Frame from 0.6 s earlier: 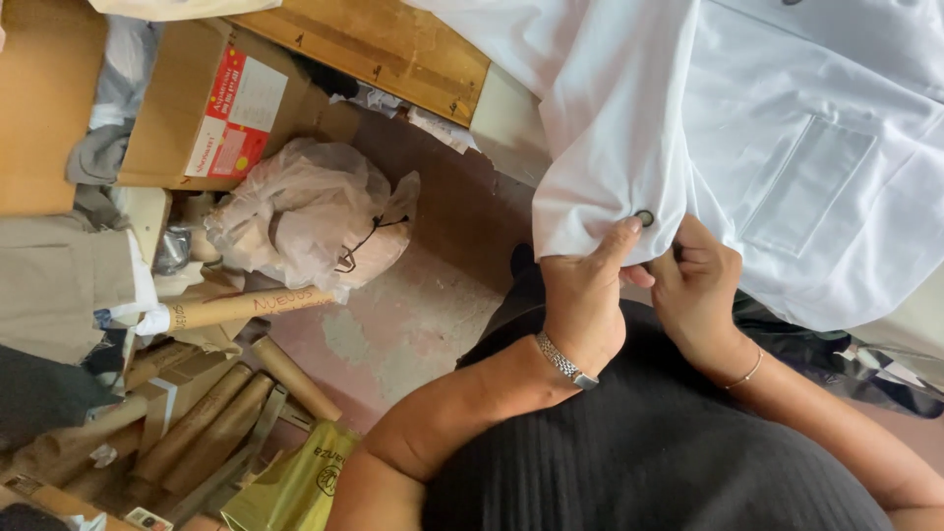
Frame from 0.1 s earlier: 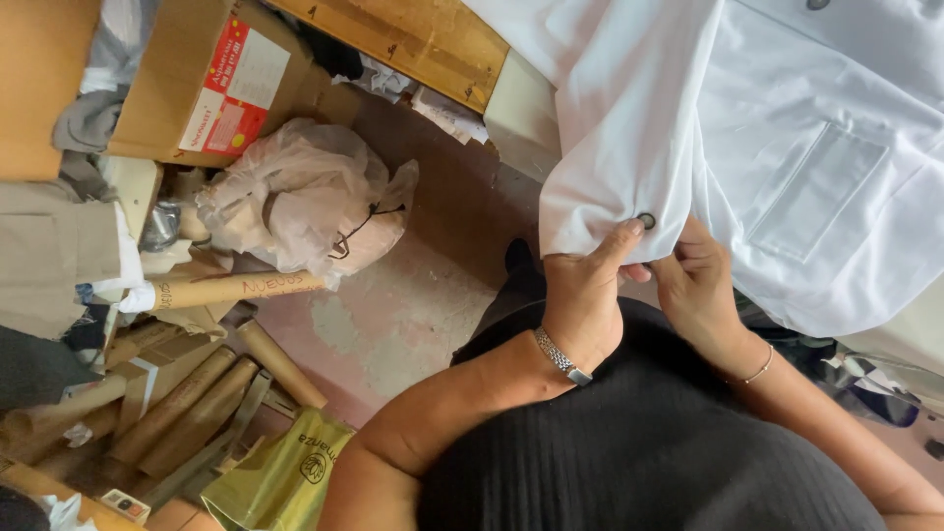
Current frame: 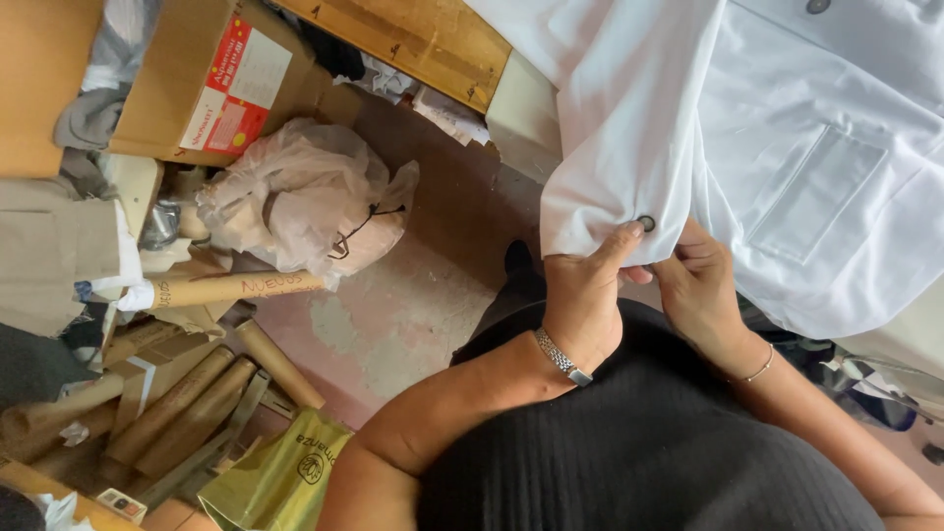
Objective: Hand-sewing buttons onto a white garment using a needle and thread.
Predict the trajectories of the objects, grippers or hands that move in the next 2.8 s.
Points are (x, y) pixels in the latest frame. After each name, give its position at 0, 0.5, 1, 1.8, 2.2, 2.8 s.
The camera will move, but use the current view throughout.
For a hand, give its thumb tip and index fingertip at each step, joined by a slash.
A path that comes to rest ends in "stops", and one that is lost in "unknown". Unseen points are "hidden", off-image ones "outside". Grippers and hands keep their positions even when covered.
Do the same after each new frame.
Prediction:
right hand: (646, 235)/(641, 247) (651, 228)/(653, 233) (657, 219)/(656, 226) (658, 218)/(653, 237) (673, 211)/(660, 235) (665, 223)/(658, 241)

